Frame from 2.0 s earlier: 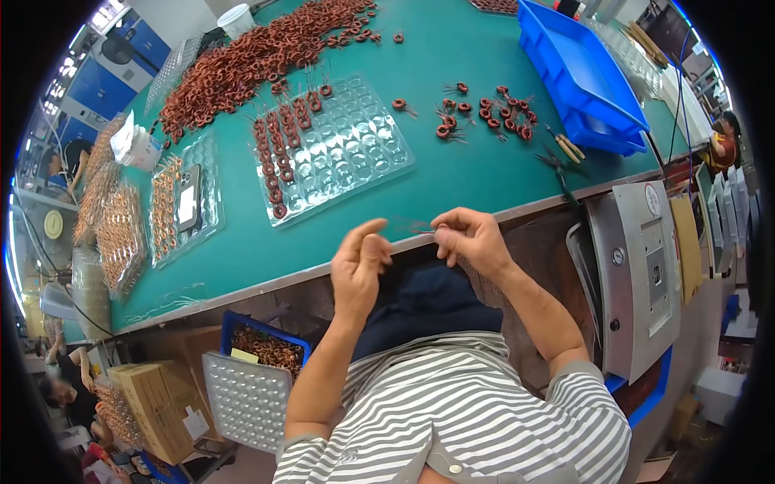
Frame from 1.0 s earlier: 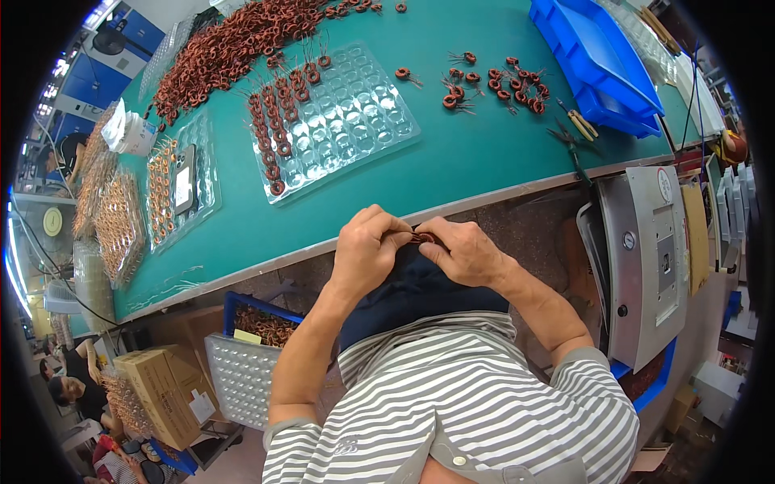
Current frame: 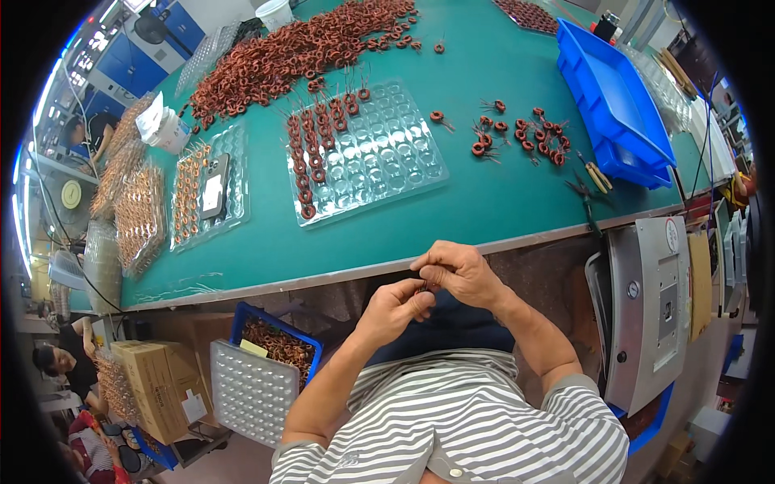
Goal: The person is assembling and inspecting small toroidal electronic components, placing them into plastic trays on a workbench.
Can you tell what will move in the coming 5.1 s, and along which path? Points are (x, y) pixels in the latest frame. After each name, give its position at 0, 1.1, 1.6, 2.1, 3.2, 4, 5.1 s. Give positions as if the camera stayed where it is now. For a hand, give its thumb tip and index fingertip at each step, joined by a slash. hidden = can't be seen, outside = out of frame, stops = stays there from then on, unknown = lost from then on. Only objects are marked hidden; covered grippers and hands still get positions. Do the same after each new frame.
copper-wound toroidal coil: (426, 288) (377, 225) (336, 119) (342, 127) stops
copper-wound toroidal coil: (486, 121) (486, 121) (486, 121) (486, 121) (435, 250) (454, 253) (439, 266)
left hand: (432, 295)/(436, 293) (394, 236)/(400, 227) (380, 226)/(376, 211) (382, 232)/(381, 218) (411, 245)/(410, 237) (436, 263)/(441, 257) (431, 270)/(431, 260)
right hand: (423, 270)/(417, 266) (389, 221)/(394, 229) (342, 120)/(348, 122) (514, 105)/(511, 93) (427, 268)/(429, 249) (450, 264)/(449, 243) (442, 269)/(444, 269)

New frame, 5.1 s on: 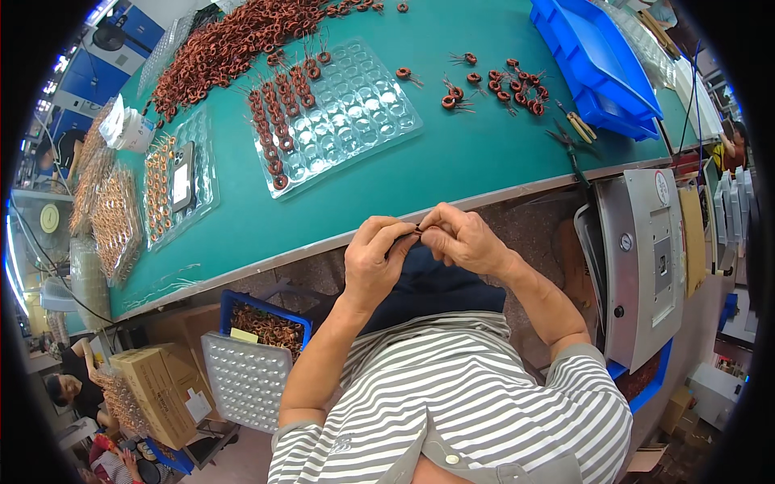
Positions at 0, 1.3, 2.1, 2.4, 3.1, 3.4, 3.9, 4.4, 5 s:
copper-wound toroidal coil: (419, 231) (408, 230) (405, 225) (365, 198) (298, 106) (294, 125) stops
copper-wound toroidal coil: (473, 77) (473, 77) (473, 77) (473, 77) (473, 77) (473, 77) (469, 65) (355, 59) outside
left hand: (413, 237)/(411, 225) (395, 242)/(400, 230) (397, 229)/(410, 232) (374, 196)/(383, 191) (345, 180)/(343, 166) (338, 185)/(337, 176) (335, 179)/(335, 171) (388, 197)/(401, 186) (392, 211)/(405, 208)
right hand: (423, 234)/(426, 234) (411, 236)/(408, 217) (410, 212)/(402, 195) (380, 193)/(378, 187) (303, 106)/(314, 110) (387, 82)/(388, 79) (478, 77)/(476, 67) (371, 65)/(373, 65) outside

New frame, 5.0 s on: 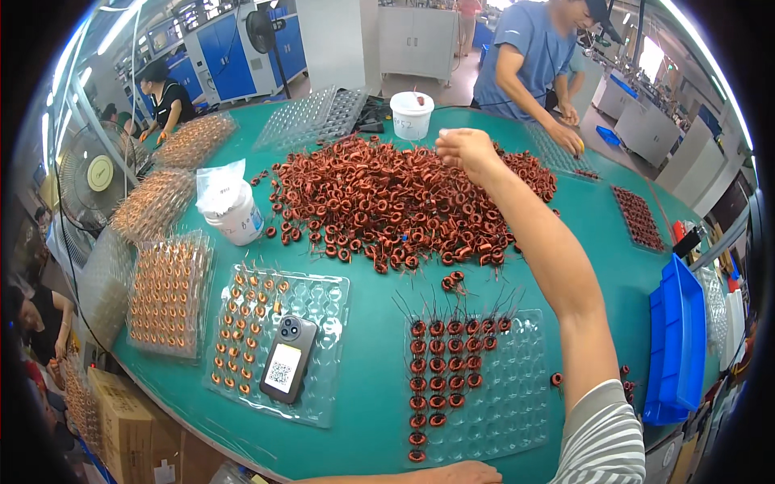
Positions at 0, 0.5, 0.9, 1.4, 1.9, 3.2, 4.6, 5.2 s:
copper-wound toroidal coil: (610, 414) (610, 414) (610, 414) (593, 395) outside outside outside outside
left hand: outside (481, 476)/(504, 471) (480, 457)/(495, 457) (481, 468)/(487, 465) outside outside outside outside
right hand: (440, 132)/(439, 137) (577, 398)/(575, 391) (590, 441)/(595, 432) (582, 393)/(592, 384) (523, 482)/(527, 476) outside outside outside

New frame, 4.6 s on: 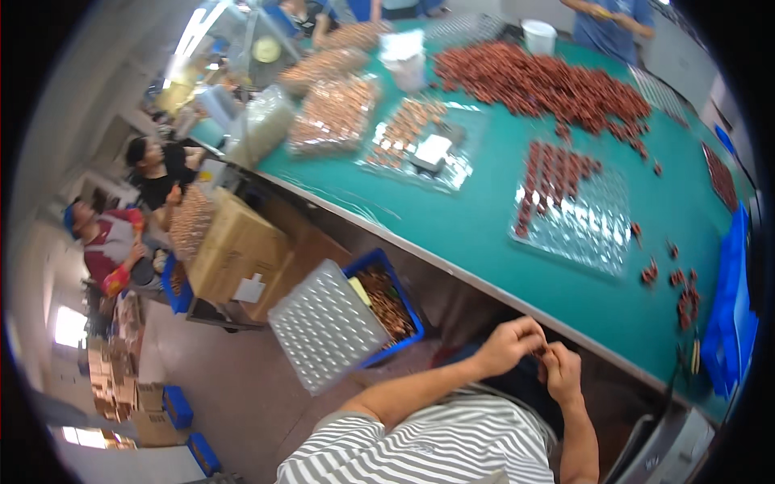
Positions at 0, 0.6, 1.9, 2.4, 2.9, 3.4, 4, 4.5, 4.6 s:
left hand: (541, 338)/(541, 342) (528, 334)/(532, 326) (538, 331)/(546, 317) (519, 341)/(524, 337) (523, 337)/(525, 335) (533, 343)/(535, 334) (522, 365)/(524, 360) (528, 359)/(530, 356) (528, 347)/(529, 347)
right hand: (547, 350)/(542, 357) (535, 350)/(533, 350) (545, 343)/(540, 350) (527, 344)/(527, 334) (528, 356)/(535, 345) (526, 356)/(534, 334) (532, 349)/(530, 346) (539, 341)/(538, 336) (539, 329)/(537, 324)

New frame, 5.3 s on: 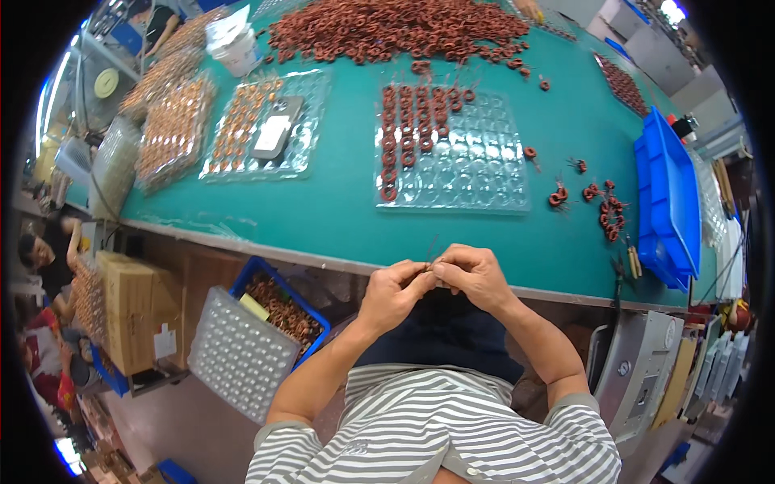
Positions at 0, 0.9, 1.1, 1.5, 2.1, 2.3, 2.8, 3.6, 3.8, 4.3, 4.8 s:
copper-wound toroidal coil: (431, 267) (458, 126) stops
copper-wound toroidal coil: (555, 200) (555, 200) (555, 200) (553, 197) (514, 215) (484, 254) (488, 281) (486, 297) (473, 284) (475, 296) (481, 301)
left hand: (433, 276)/(434, 273) (384, 240)/(384, 225) (387, 238)/(388, 227) (376, 232)/(379, 223) (413, 236)/(408, 216) (461, 262)/(462, 239) (462, 283)/(468, 279) (471, 292)/(439, 253) (442, 280)/(417, 251) (457, 300)/(452, 297) (467, 295)/(464, 279)
right hand: (437, 265)/(435, 270) (533, 137)/(532, 133) (580, 169)/(580, 162) (549, 212)/(554, 196) (509, 211)/(503, 199) (474, 253)/(470, 243) (479, 275)/(476, 266) (488, 279)/(489, 266) (469, 276)/(469, 264) (469, 292)/(472, 280) (479, 290)/(478, 285)

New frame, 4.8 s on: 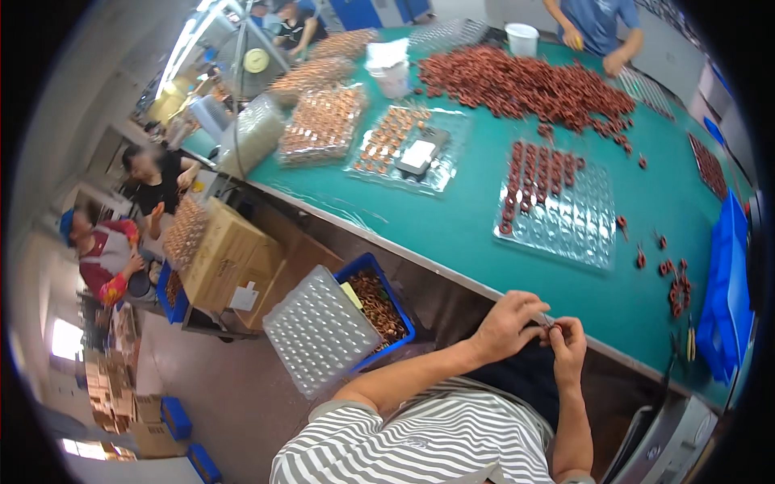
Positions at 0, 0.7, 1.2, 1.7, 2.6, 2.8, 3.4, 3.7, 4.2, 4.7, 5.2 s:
copper-wound toroidal coil: (553, 328) (532, 321) (545, 315) (518, 326) (524, 330) (528, 318) (527, 320) (523, 324) (526, 320) (567, 239) (547, 197)
left hand: (542, 325)/(544, 307) (528, 329)/(529, 325) (527, 312)/(524, 302) (519, 326)/(522, 320) (521, 341)/(522, 339) (521, 328)/(526, 323) (519, 318)/(525, 313) (517, 319)/(520, 318) (521, 315)/(524, 314) (519, 265)/(516, 245) (508, 266)/(511, 258)
right hand: (552, 328)/(552, 323) (532, 330)/(537, 321) (548, 319)/(549, 313) (525, 332)/(528, 320) (529, 319)/(524, 323) (532, 307)/(530, 302) (524, 324)/(529, 316) (519, 332)/(527, 324) (524, 332)/(531, 321) (560, 241)/(564, 235) (545, 198)/(548, 192)

